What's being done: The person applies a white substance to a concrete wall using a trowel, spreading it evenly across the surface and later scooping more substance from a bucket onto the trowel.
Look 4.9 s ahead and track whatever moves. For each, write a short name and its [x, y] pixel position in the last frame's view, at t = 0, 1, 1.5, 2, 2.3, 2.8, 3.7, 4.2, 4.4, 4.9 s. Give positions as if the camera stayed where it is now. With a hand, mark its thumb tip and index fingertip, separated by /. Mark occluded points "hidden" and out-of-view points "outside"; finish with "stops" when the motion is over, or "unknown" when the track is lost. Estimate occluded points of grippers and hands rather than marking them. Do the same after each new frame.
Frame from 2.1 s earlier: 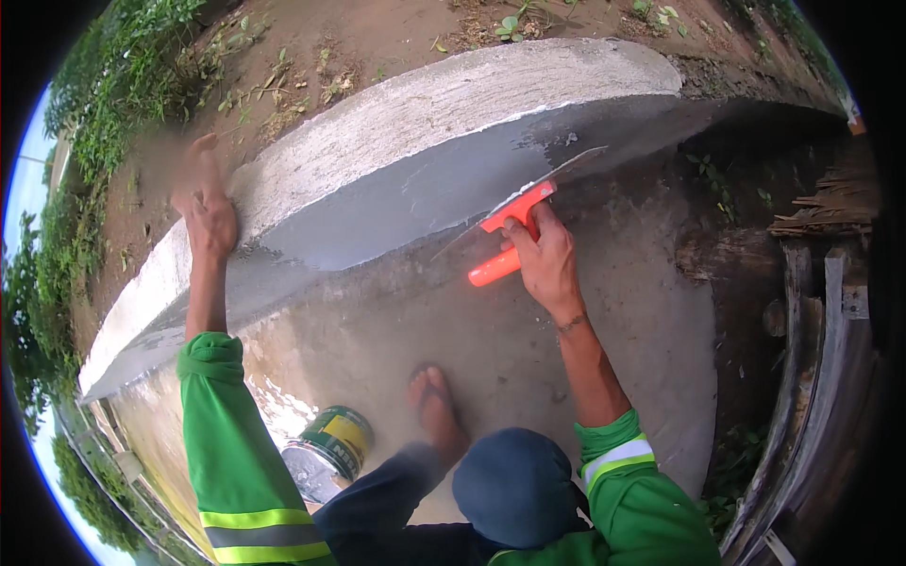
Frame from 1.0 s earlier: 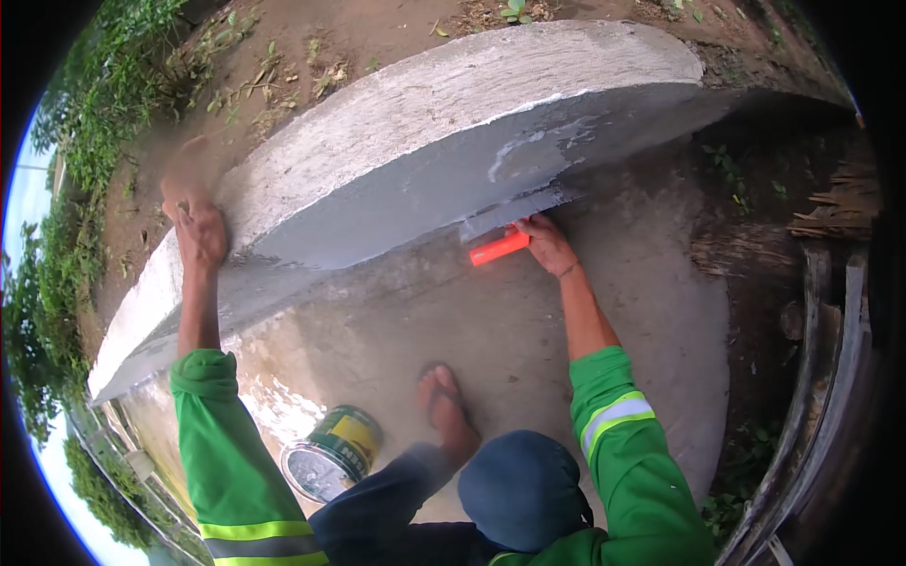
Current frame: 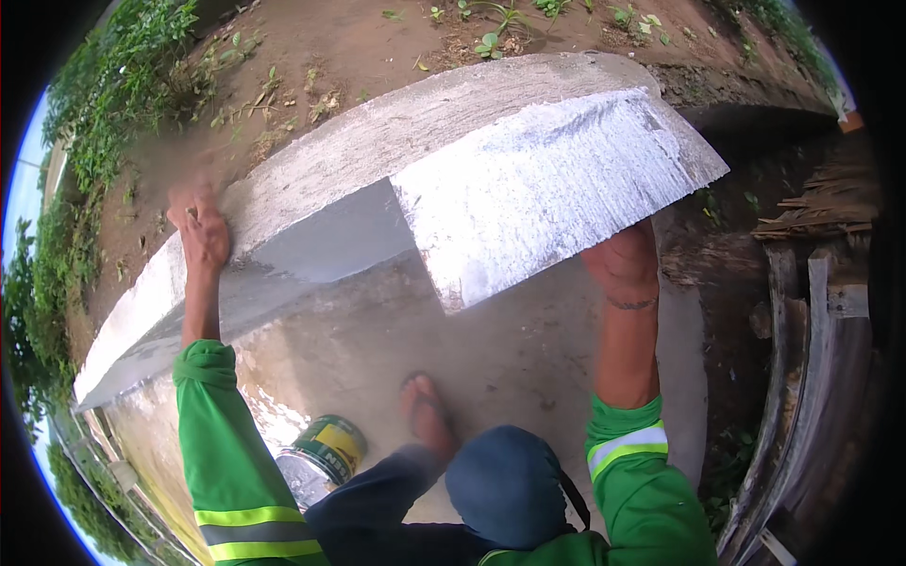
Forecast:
steel trowel with orange handle: [545, 198] [535, 209] [560, 227] [515, 235] [517, 225] [529, 208] [516, 138] [543, 152] [430, 210] [642, 142]
right hand: [581, 206]/[573, 171] [539, 207]/[530, 204] [567, 230]/[562, 206] [520, 238]/[515, 229] [518, 224]/[511, 218] [529, 208]/[519, 203] [527, 181]/[542, 167] [543, 186]/[555, 177] [462, 234]/[474, 213] [623, 145]/[633, 148]

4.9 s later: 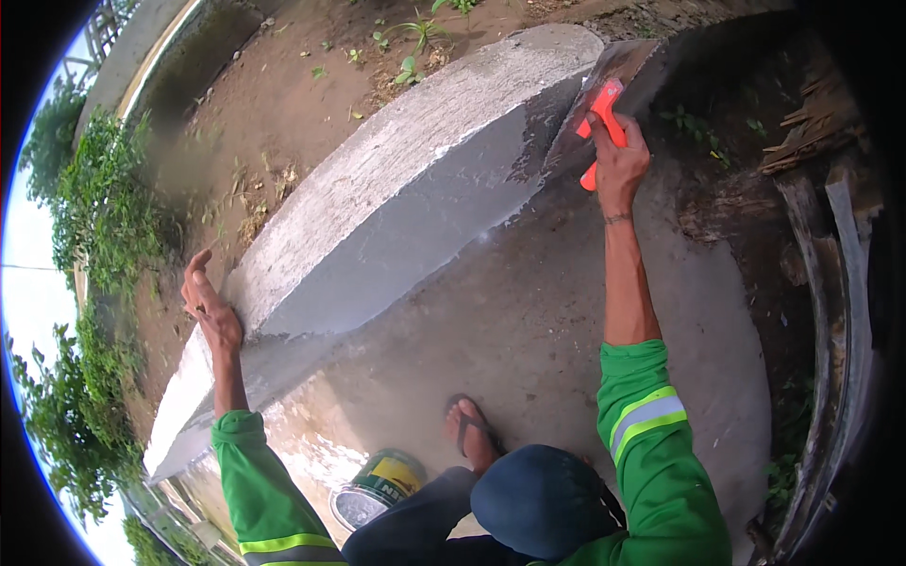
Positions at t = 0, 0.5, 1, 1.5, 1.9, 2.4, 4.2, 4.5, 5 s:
steel trowel with orange handle: [602, 109] [452, 278] [505, 247] [497, 238] [472, 191] [505, 275] [450, 297] [440, 288] [400, 287]
left hand: [196, 274]/[207, 253] [198, 273]/[208, 254] [199, 272]/[209, 251] [195, 278]/[209, 249] [198, 270]/[210, 251] [200, 268]/[212, 248] [204, 265]/[213, 247] [202, 265]/[211, 242] [210, 261]/[214, 247]
right hand: [583, 120]/[595, 119] [450, 311]/[457, 300] [506, 258]/[500, 243] [497, 243]/[491, 234] [474, 205]/[461, 195] [513, 290]/[507, 257] [449, 309]/[445, 294] [437, 296]/[434, 293] [398, 293]/[392, 286]

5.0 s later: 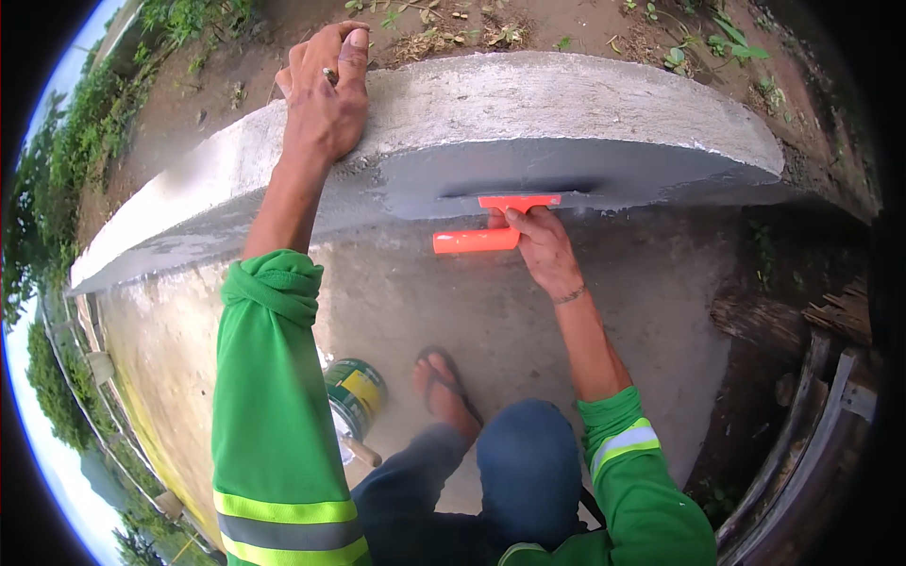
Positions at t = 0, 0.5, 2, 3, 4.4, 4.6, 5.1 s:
steel trowel with orange handle: [515, 208] [556, 261] [463, 258] [447, 210] [501, 223] [500, 209] [594, 231]
left hand: [369, 38]/[365, 32] [372, 41]/[358, 31] [291, 72]/[288, 51] [293, 71]/[287, 53] [269, 72]/[281, 55] [264, 74]/[274, 58] [265, 75]/[272, 59]
right hand: [513, 213]/[503, 201] [565, 310]/[568, 257] [455, 266]/[456, 250] [442, 216]/[435, 208] [502, 223]/[494, 217] [499, 211]/[489, 203] [638, 255]/[619, 205]

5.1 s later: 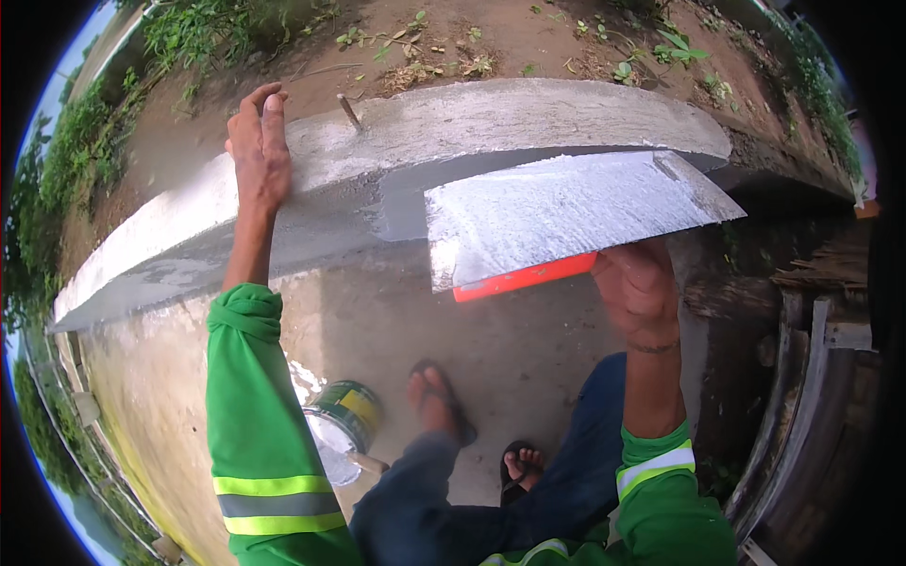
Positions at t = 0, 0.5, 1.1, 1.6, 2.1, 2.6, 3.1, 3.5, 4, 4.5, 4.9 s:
steel trowel with orange handle: [566, 218] [521, 248] [521, 223] [605, 186] [580, 243] [574, 223] [625, 188] [682, 217] [690, 169] [669, 180] [669, 189]
left hand: [273, 100]/[275, 87] [278, 97]/[280, 86] [281, 99]/[279, 88] [279, 101]/[279, 91] [274, 106]/[271, 92] [264, 104]/[269, 92] [276, 106]/[274, 95] [277, 107]/[274, 97] [265, 111]/[268, 100] [259, 106]/[260, 96] [254, 110]/[259, 99]
right hand: [605, 232]/[584, 195] [519, 252]/[514, 243] [522, 223]/[512, 218] [633, 204]/[621, 167] [583, 244]/[577, 239] [576, 223]/[567, 218] [632, 191]/[614, 187] [694, 235]/[687, 214] [678, 176]/[686, 178] [663, 191]/[666, 194] [659, 208]/[669, 207]

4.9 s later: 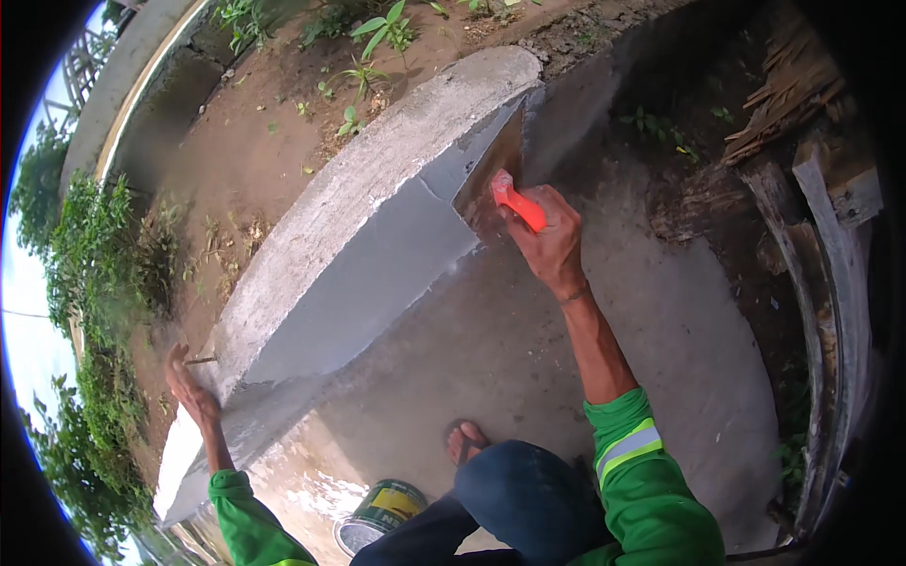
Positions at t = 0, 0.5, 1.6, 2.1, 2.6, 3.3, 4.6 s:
steel trowel with orange handle: [498, 181] [441, 219] [496, 270] [482, 268] [474, 262] [415, 226] [378, 285]
right hand: [501, 212]/[513, 200] [452, 256]/[462, 236] [491, 289]/[491, 279] [484, 272]/[480, 265] [474, 265]/[465, 258] [442, 244]/[411, 206] [379, 293]/[370, 286]

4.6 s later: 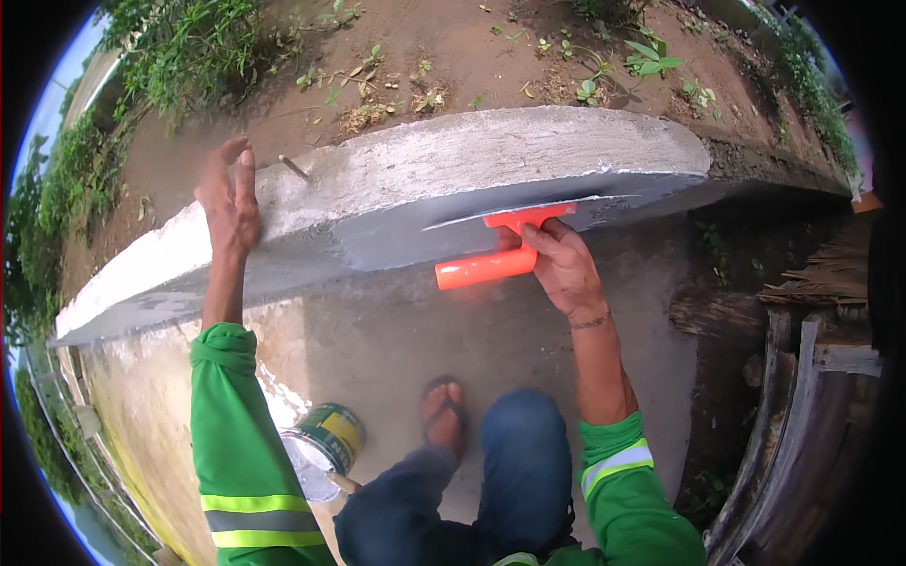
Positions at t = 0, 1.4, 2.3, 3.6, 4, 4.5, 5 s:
steel trowel with orange handle: [527, 221] [458, 265] [436, 290] [477, 298] [485, 274] [481, 257] [615, 326]
left hand: [246, 154]/[242, 144] [246, 157]/[239, 146] [248, 153]/[243, 141] [226, 158]/[233, 143] [230, 160]/[234, 146] [243, 163]/[247, 152] [241, 482]/[262, 474]
right hand: [529, 228]/[513, 217] [460, 265]/[453, 261] [432, 301]/[429, 287] [476, 312]/[475, 294] [485, 280]/[480, 267] [484, 259]/[477, 252] [629, 368]/[612, 317]

